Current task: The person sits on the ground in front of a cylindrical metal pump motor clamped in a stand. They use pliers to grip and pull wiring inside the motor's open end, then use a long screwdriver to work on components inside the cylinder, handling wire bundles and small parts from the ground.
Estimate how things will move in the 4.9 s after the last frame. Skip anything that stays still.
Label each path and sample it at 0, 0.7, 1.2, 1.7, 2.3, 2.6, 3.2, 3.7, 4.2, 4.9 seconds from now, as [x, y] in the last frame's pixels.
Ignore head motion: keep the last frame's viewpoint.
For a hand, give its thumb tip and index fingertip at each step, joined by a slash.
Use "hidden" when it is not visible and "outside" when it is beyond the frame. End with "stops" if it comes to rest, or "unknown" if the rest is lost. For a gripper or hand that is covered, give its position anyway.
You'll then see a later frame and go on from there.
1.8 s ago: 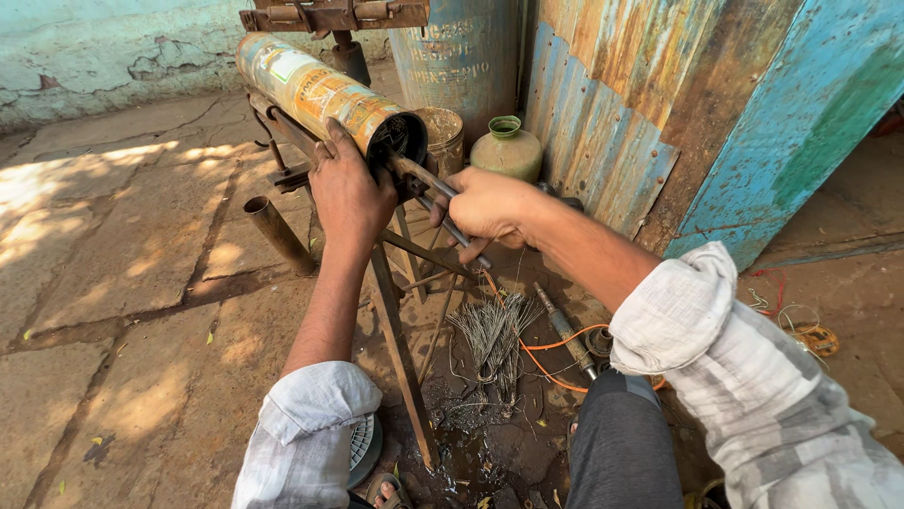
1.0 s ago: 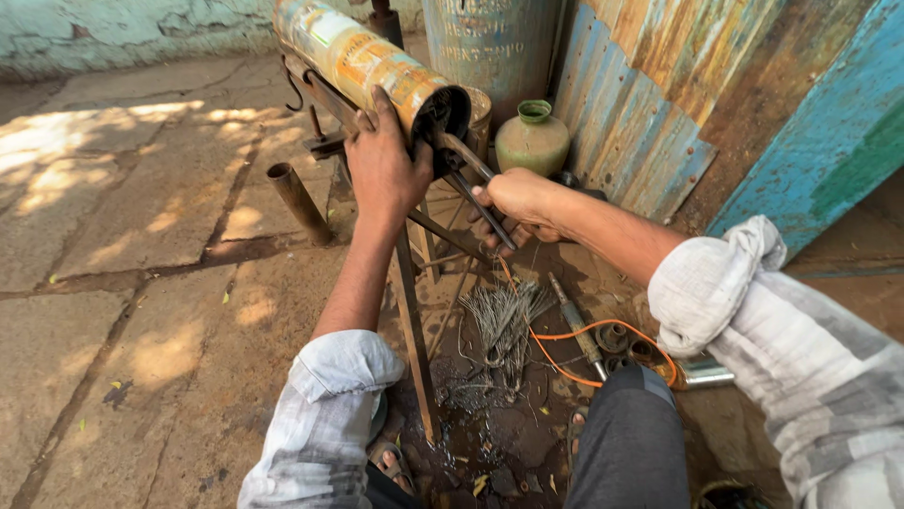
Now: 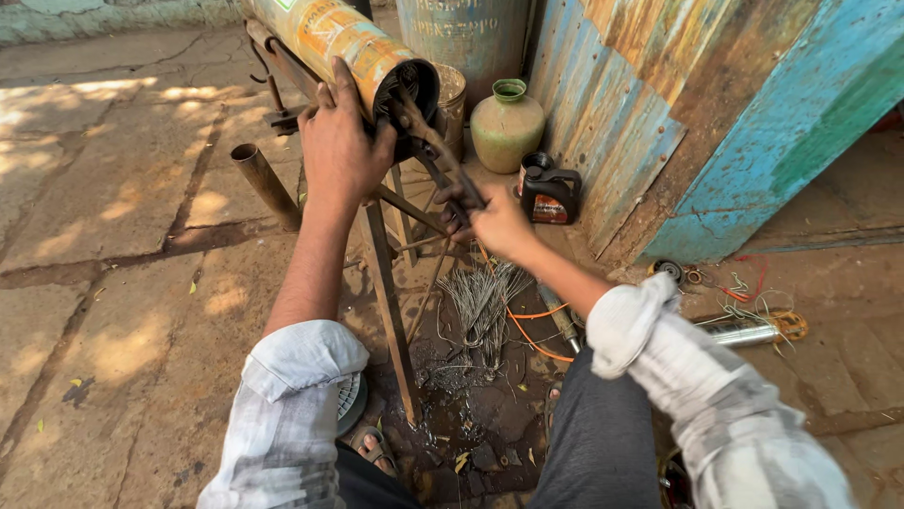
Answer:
rusty cylindrical pump motor: [346, 42] [317, 52] [317, 59] [331, 52] [333, 56] [332, 48] [333, 48] [335, 54] [334, 50] [332, 45]
long metal pliers: [441, 158] [699, 362] hidden hidden [600, 304] [429, 220] [430, 171] [424, 172] [417, 180] [417, 173]
left hand: [381, 131]/[324, 61] [275, 128]/[251, 75] [279, 96]/[261, 67] [329, 110]/[297, 73] [330, 105]/[299, 69] [342, 104]/[309, 72] [346, 110]/[310, 82] [347, 114]/[310, 86] stops
right hand: [460, 219]/[431, 200] [668, 405]/[669, 379] unknown

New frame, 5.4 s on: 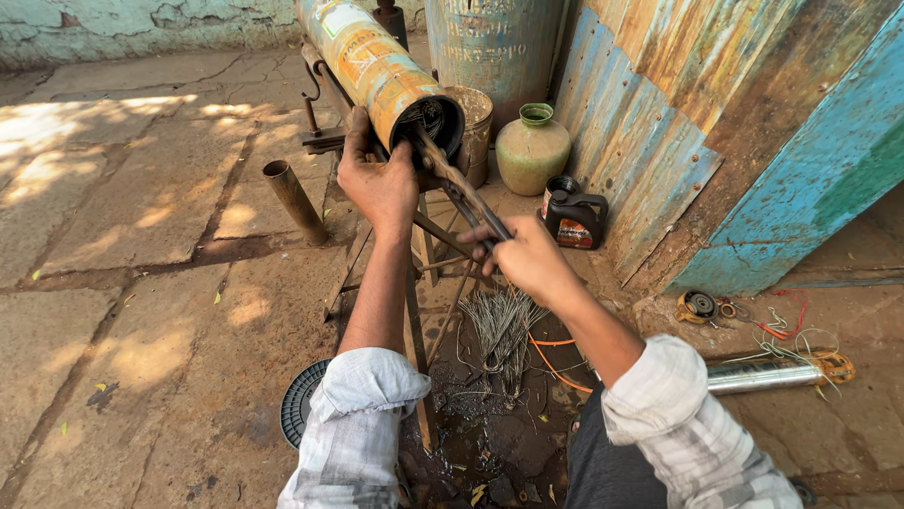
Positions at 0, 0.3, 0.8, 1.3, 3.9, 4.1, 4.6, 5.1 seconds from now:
rusty cylindrical pump motor: [379, 76] [377, 74] [376, 69] [377, 69] [424, 77] [427, 88] [393, 70] [402, 80]
long green-handled screwdriver: hidden hidden hidden hidden [669, 472] [653, 426] [582, 265] [558, 262]
left hand: [398, 142]/[358, 107] [397, 142]/[358, 106] [399, 144]/[360, 107] [397, 145]/[357, 105] [448, 30]/[463, 49] [426, 38]/[449, 55] [426, 77]/[448, 83] [442, 61]/[464, 67]
right hand: [499, 255]/[463, 240] [494, 246]/[476, 243] [492, 251]/[476, 250] [497, 246]/[461, 232] [651, 502]/[660, 472] [649, 473]/[659, 430] [656, 346]/[646, 302] [617, 360]/[619, 302]

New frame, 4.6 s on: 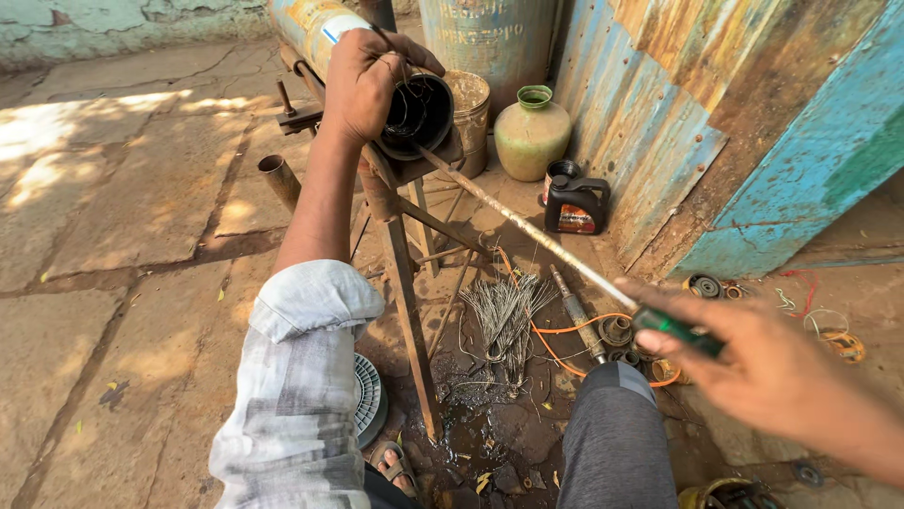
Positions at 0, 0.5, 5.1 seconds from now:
long green-handled screwdriver: [572, 262] [546, 260] [491, 283]
left hand: [396, 65]/[422, 70] [412, 47]/[438, 51] unknown
right hand: [651, 349]/[640, 300] [609, 364]/[611, 301] [516, 387]/[517, 353]

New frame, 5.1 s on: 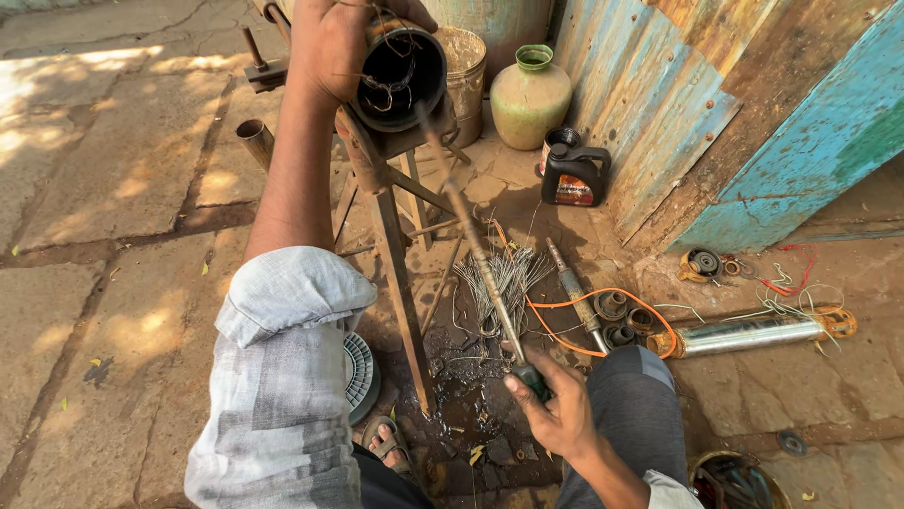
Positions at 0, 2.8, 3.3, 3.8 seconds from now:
long green-handled screwdriver: [483, 262] [494, 252] [481, 236] [495, 222]
right hand: [509, 375]/[510, 337] [544, 380]/[544, 312] [514, 343]/[520, 292] [527, 314]/[541, 281]

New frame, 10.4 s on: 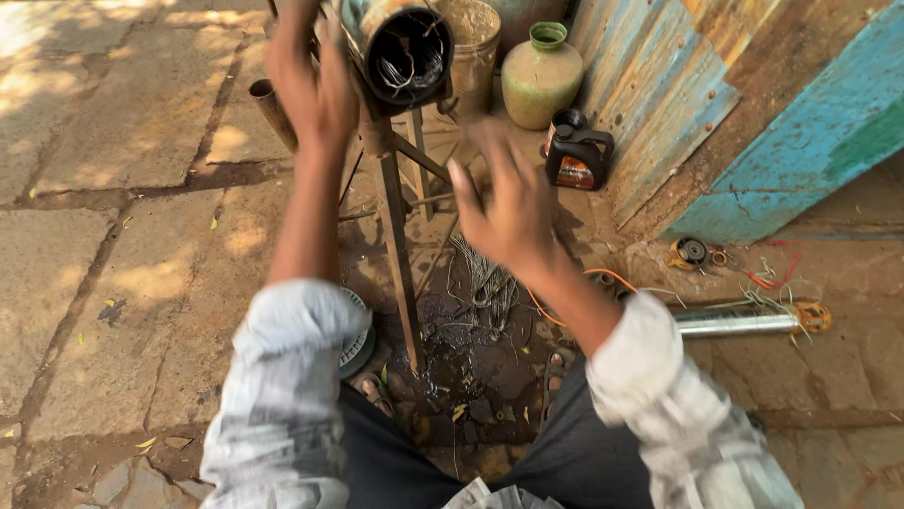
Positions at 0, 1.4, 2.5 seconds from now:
rusty cylindrical pump motor: [395, 35] [408, 13] outside
left hand: [339, 7]/outside [374, 24]/outside outside
right hand: [460, 171]/[472, 140] [496, 284]/[510, 256] [396, 55]/outside

